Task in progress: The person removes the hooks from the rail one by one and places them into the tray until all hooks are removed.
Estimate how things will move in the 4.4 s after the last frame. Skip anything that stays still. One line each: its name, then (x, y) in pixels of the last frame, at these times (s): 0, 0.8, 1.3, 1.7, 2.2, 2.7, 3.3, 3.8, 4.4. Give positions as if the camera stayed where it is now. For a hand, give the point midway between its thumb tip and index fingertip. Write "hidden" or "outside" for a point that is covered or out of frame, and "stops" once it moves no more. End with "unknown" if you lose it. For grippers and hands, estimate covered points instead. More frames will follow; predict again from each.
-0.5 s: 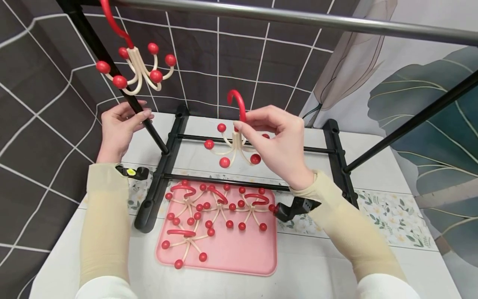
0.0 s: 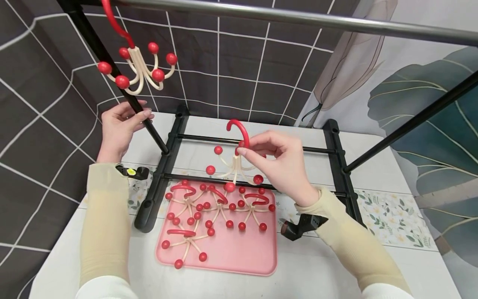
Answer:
red and cream multi-prong hook: (238, 160) (231, 213) (230, 234) (227, 237) (224, 237) stops
right hand: (245, 150) (246, 212) (243, 232) (236, 236) (233, 237) (232, 235) (244, 204) (244, 142) (197, 75)

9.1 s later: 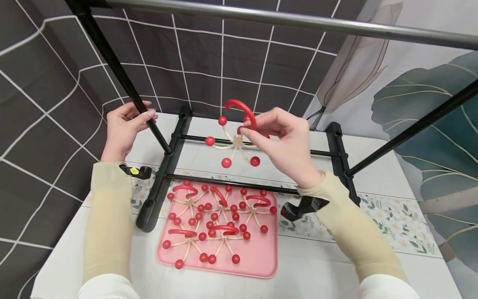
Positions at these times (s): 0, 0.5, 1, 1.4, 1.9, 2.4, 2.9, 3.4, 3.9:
red and cream multi-prong hook: (238, 139) (262, 171) (271, 209) (269, 235) (260, 238) (257, 245) (265, 239) (263, 239) (256, 239)
right hand: (249, 127) (284, 164) (296, 208) (289, 233) (277, 238) (273, 243) (282, 236) (277, 238) (272, 241)

